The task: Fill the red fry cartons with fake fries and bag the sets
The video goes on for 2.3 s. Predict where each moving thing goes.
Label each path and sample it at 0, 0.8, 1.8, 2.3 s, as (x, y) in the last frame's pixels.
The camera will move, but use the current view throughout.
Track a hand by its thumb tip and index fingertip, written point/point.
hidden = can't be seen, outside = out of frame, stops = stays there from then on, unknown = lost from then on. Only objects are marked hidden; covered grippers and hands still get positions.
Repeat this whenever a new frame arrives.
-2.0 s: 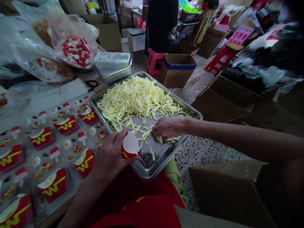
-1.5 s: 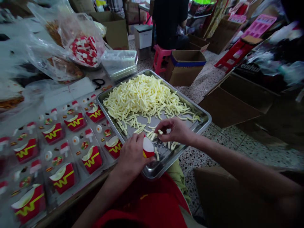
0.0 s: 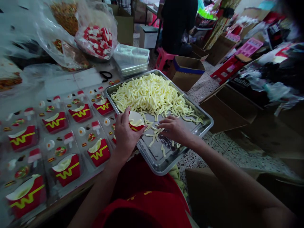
red fry carton: (136, 122) (156, 134) (123, 120) (128, 133)
handful of fake fries: (136, 122) (157, 134) (123, 119) (128, 132)
left hand: (145, 125)/(131, 107) (158, 140)/(153, 120) (134, 121)/(117, 105) (137, 137)/(124, 116)
right hand: (161, 131)/(158, 130) (168, 124)/(167, 124) (150, 128)/(146, 128) (154, 143)/(153, 144)

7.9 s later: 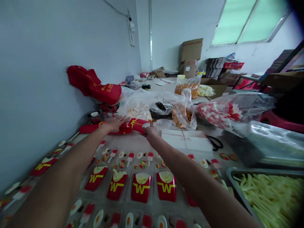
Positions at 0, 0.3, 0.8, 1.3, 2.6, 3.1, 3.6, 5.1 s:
stack of flat red cartons: (138, 125) (150, 126) outside hidden hidden (134, 130) (148, 149) hidden
left hand: (120, 127)/(129, 117) (145, 134)/(151, 115) (234, 187)/(235, 154) outside outside/(288, 217) (138, 134)/(134, 120) (197, 166)/(189, 138) unknown
right hand: (143, 128)/(147, 124) (152, 129)/(155, 125) (239, 175)/(231, 172) outside outside unknown

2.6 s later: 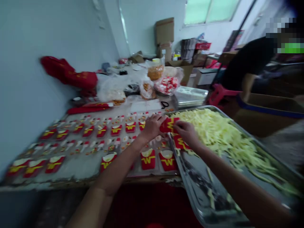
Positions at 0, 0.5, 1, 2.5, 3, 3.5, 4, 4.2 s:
red fry carton: (174, 125) (181, 125) (190, 126) (211, 163) (220, 169) (206, 158) (203, 157) (196, 160)
stack of flat red cartons: (164, 125) (106, 101) (108, 101) hidden hidden hidden hidden hidden
handful of fake fries: hidden hidden hidden (232, 164) (225, 165) (211, 163) (199, 161) (194, 160)
left hand: (166, 132)/(165, 116) (112, 105)/(108, 97) (136, 108)/(133, 96) (212, 172)/(212, 151) (222, 175)/(225, 154) (208, 159)/(211, 149) (204, 159)/(209, 148) (202, 169)/(202, 146)

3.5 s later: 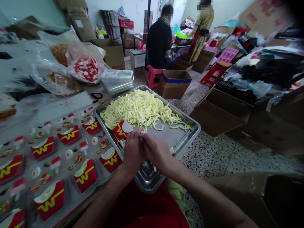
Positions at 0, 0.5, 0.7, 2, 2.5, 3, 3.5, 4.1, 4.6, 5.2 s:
red fry carton: (142, 141) (139, 142) (135, 147) (149, 135) (147, 121) (129, 122) (135, 138) (131, 140) (129, 148) (140, 147)
handful of fake fries: (146, 143) (137, 147) (134, 148) (149, 136) (139, 130) (129, 125) (135, 140) (131, 142) (129, 149) hidden
left hand: (144, 140)/(144, 130) (141, 143)/(141, 131) (143, 151)/(136, 132) (152, 143)/(146, 123) (152, 124)/(142, 109) (138, 127)/(128, 110) (143, 144)/(135, 123) (137, 146)/(126, 127) (133, 153)/(124, 134) (142, 153)/(136, 134)
right hand: (144, 143)/(139, 141) (139, 150)/(138, 152) (154, 137)/(150, 137) (151, 134)/(154, 133) (145, 118)/(147, 119) (167, 128)/(160, 128) (161, 129)/(159, 130) (154, 143)/(152, 144) (148, 148)/(151, 149) (143, 140)/(143, 140)

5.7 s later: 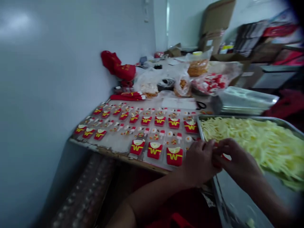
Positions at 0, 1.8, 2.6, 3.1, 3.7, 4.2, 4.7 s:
red fry carton: (218, 155) (114, 136) hidden hidden hidden hidden hidden
red fry carton: hidden (222, 153) (267, 141) (253, 163) (221, 150) (247, 184) outside
handful of fake fries: hidden hidden hidden hidden (263, 173) (268, 191) outside
left hand: (224, 167)/(215, 141) (115, 140)/(112, 132) unknown
right hand: (214, 153)/(218, 148) (224, 160)/(231, 163) (285, 156)/(294, 163) (270, 169)/(266, 174) (260, 174)/(260, 179) (277, 192)/(269, 189) outside

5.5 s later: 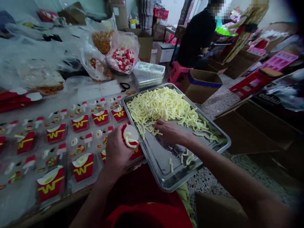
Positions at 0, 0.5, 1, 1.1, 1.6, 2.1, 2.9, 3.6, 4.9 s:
red fry carton: (130, 136) (148, 143) (165, 137) (163, 137) (158, 134) (167, 146) (129, 147) (74, 172) outside
handful of fake fries: (128, 139) (146, 146) (163, 139) (162, 140) (157, 136) (167, 146) (131, 149) hidden hidden
left hand: (139, 140)/(126, 125) (146, 145)/(145, 130) (166, 141)/(162, 128) (164, 140)/(160, 128) (164, 140)/(154, 124) (168, 149)/(165, 135) (138, 152)/(128, 133) (102, 157)/(87, 144) unknown
right hand: (161, 134)/(155, 129) (170, 137)/(169, 137) (168, 135)/(167, 139) (165, 138)/(164, 141) (164, 138)/(159, 133) (171, 142)/(171, 142) (152, 130)/(152, 130) (93, 160)/(93, 164) (29, 146)/(27, 150)

